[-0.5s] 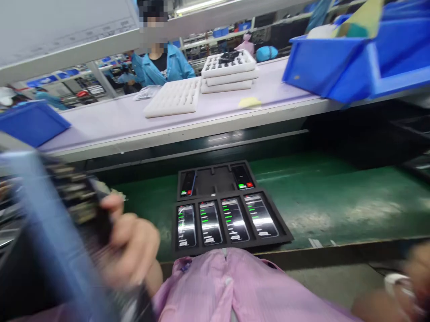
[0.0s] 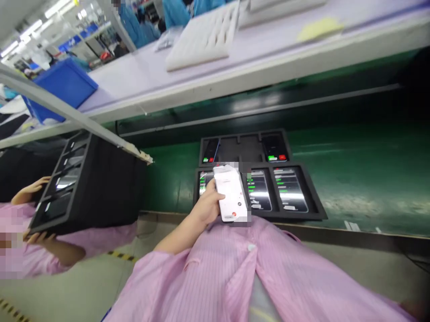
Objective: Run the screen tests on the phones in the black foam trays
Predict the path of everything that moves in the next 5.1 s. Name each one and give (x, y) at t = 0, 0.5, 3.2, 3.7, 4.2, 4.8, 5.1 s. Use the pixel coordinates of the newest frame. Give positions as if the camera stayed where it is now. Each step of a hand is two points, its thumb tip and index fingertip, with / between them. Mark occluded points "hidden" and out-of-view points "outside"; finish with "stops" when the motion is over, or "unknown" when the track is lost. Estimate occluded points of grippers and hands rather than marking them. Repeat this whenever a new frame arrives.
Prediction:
blue-edged smartphone: (230, 193) (243, 207) (235, 191) (232, 188) (232, 185) (226, 159) (230, 154)
blue-edged smartphone: hidden hidden hidden hidden (306, 179) (287, 171) (285, 149)
left hand: (227, 198)/(223, 179) (250, 227)/(235, 184) (214, 174)/(227, 173) (218, 194)/(226, 176) (241, 206)/(225, 174) (221, 164)/(222, 152) unknown

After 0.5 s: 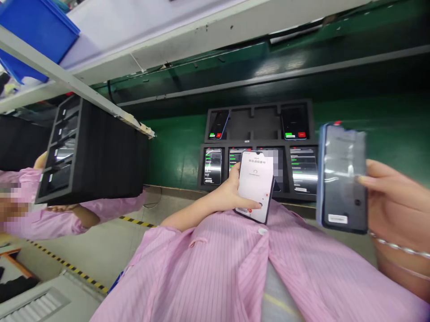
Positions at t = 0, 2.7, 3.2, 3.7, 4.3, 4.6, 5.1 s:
blue-edged smartphone: (255, 187) (249, 171) (248, 167) (247, 163) (240, 133) (243, 128) (245, 123)
blue-edged smartphone: hidden hidden hidden (357, 160) (321, 148) (323, 121) (284, 115)
left hand: (262, 209)/(247, 162) (224, 150)/(241, 149) (230, 174)/(240, 153) (256, 188)/(238, 150) (234, 138)/(234, 125) unknown

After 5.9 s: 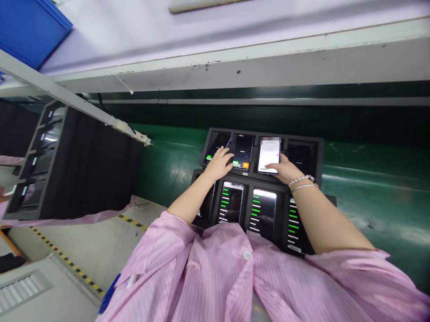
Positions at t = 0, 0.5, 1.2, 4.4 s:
left hand: (231, 164)/(233, 156) (232, 167)/(234, 161) (218, 157)/(208, 139) (199, 188)/(187, 177)
right hand: (263, 167)/(269, 154) (265, 156)/(266, 148) (265, 174)/(263, 166) (301, 172)/(330, 170)

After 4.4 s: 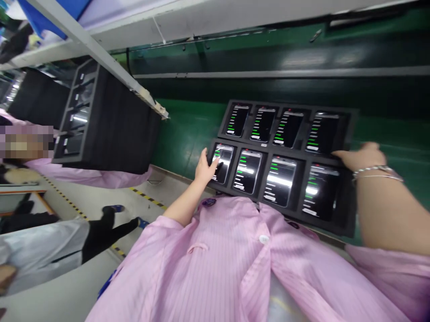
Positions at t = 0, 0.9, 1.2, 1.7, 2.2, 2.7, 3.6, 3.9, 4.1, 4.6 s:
left hand: (216, 158)/(205, 148) (236, 190)/(238, 177) (234, 190)/(237, 178) (231, 188)/(233, 176) (238, 190)/(240, 173) (238, 190)/(241, 174) (218, 180)/(213, 166) (226, 182)/(221, 165) (249, 190)/(250, 171) (253, 186)/(252, 173)
right hand: (327, 148)/(360, 147) (268, 204)/(274, 192) (266, 202)/(274, 190) (266, 202)/(273, 190) (263, 197)/(279, 184) (259, 194)/(276, 183) (279, 210)/(301, 198) (277, 201)/(291, 190) (267, 191)/(277, 177) (267, 190)/(273, 178)

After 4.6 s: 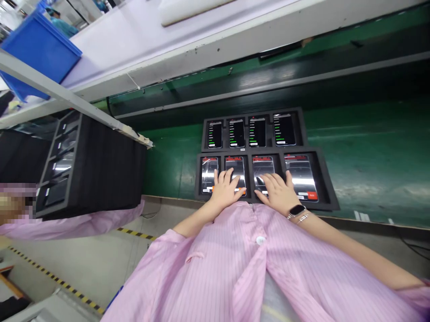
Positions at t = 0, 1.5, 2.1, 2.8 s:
left hand: (244, 189)/(239, 176) (216, 180)/(212, 173) (216, 180)/(212, 173) (228, 200)/(227, 189)
right hand: (257, 189)/(259, 176) (290, 186)/(294, 179) (290, 186)/(293, 177) (260, 204)/(261, 189)

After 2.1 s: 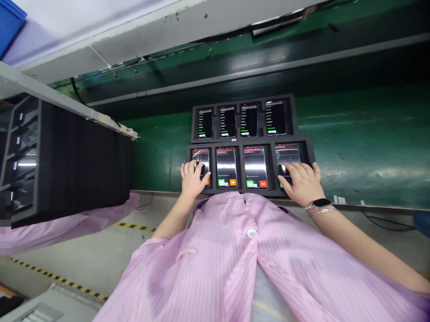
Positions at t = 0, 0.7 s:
left hand: (208, 172)/(203, 165) (220, 191)/(219, 180)
right hand: (280, 176)/(284, 167) (251, 194)/(253, 179)

